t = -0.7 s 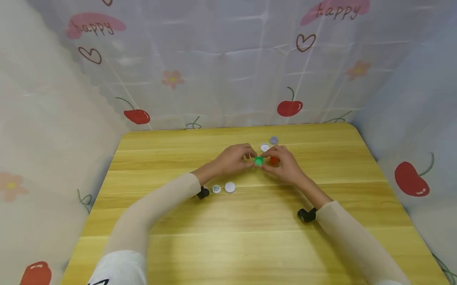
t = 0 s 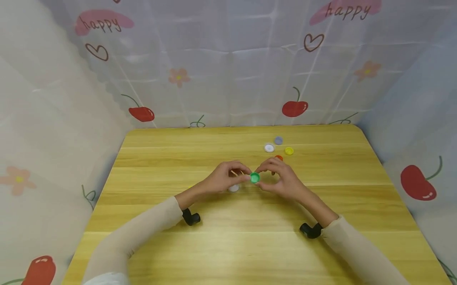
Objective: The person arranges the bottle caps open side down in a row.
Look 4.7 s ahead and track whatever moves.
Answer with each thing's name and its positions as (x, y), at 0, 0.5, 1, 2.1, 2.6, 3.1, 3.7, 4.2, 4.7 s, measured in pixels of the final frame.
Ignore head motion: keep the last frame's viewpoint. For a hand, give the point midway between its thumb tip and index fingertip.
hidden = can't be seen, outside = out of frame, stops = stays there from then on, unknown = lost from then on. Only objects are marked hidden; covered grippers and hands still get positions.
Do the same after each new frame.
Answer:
green bottle cap: (255, 178) (253, 180) (249, 179) (251, 177) (248, 177) (247, 183) stops
left hand: (252, 178) (250, 181) (247, 182) (249, 181) (247, 179) (246, 185) (246, 187) (253, 179) (275, 159)
right hand: (258, 180) (257, 181) (256, 180) (253, 180) (252, 180) (250, 187) (250, 188) (266, 177) (283, 161)

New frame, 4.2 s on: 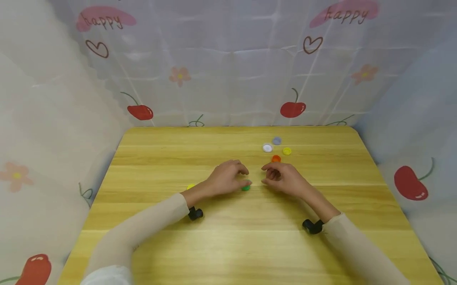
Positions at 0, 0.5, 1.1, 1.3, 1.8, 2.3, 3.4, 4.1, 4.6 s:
orange bottle cap: (276, 159) (276, 159) (278, 159) (278, 159) (266, 166) (253, 181) (242, 183) (248, 182) (248, 185)
left hand: (252, 179) (273, 159) (277, 160) (277, 160) (266, 167) (252, 183) (239, 184) (243, 185) (248, 187)
right hand: (264, 176) (281, 161) (280, 160) (280, 160) (269, 167) (255, 184) (248, 184) (249, 185) (251, 187)

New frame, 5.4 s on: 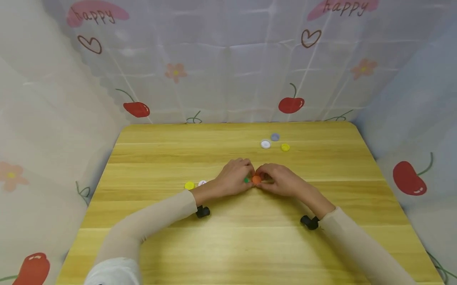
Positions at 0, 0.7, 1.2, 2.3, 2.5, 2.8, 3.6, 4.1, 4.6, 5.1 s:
white bottle cap: (266, 144) (266, 144) (266, 144) (266, 144) (264, 149) (257, 162) (253, 179) (249, 179) (248, 177) (252, 176)
left hand: (257, 181) (255, 181) (261, 151) (266, 145) (264, 149) (257, 163) (246, 178) (245, 180) (246, 177) (249, 178)
right hand: (259, 182) (258, 181) (272, 150) (270, 146) (268, 151) (262, 164) (257, 180) stops

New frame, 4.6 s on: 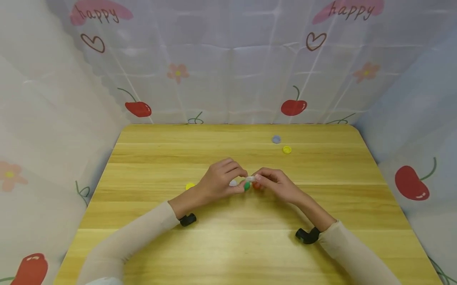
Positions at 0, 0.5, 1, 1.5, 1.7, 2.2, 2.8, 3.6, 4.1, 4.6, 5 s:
white bottle cap: (250, 179) (255, 178) (255, 179) (273, 184) stops
yellow bottle cap with printed top: (287, 149) (287, 149) (287, 149) (287, 149) (287, 149) (287, 149) (287, 149) (287, 149) (291, 149) (290, 149) (280, 162)
left hand: (248, 179) (251, 180) (254, 182) (271, 185) (272, 185) (270, 186) (274, 183) (288, 149) (286, 149) (288, 150) (280, 164)
right hand: (256, 179) (257, 180) (259, 183) (275, 188) (275, 187) (275, 187) (282, 177) (294, 153) (291, 150) (291, 150) (283, 165)

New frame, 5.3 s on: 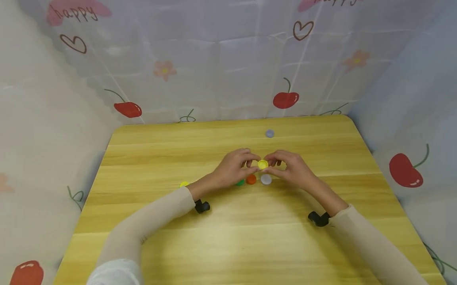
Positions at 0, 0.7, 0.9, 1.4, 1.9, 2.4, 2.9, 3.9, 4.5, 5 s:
yellow bottle cap with printed top: (263, 165) (252, 176) (252, 174) (251, 171) (254, 172) (257, 175) (274, 176) (279, 180) stops
left hand: (262, 166) (248, 175) (247, 174) (248, 172) (252, 174) (256, 178) (273, 177) (278, 179) (267, 138) (270, 133)
right hand: (266, 167) (256, 177) (254, 176) (257, 172) (259, 172) (261, 178) (278, 179) (283, 181) (279, 154) (276, 136)

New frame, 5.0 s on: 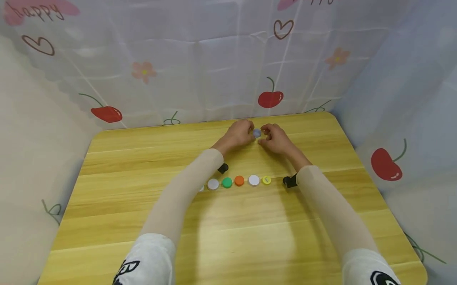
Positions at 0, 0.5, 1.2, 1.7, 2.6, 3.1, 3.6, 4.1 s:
lavender-gray bottle cap: (257, 133) (256, 135) (256, 152) (251, 178) (242, 182) (242, 183) (247, 182) (273, 180)
left hand: (256, 133) (258, 135) (256, 153) (250, 179) (240, 184) (241, 183) (245, 183) (271, 181)
right hand: (262, 135) (260, 136) (259, 153) (254, 179) (248, 183) (247, 183) (250, 183) (276, 182)

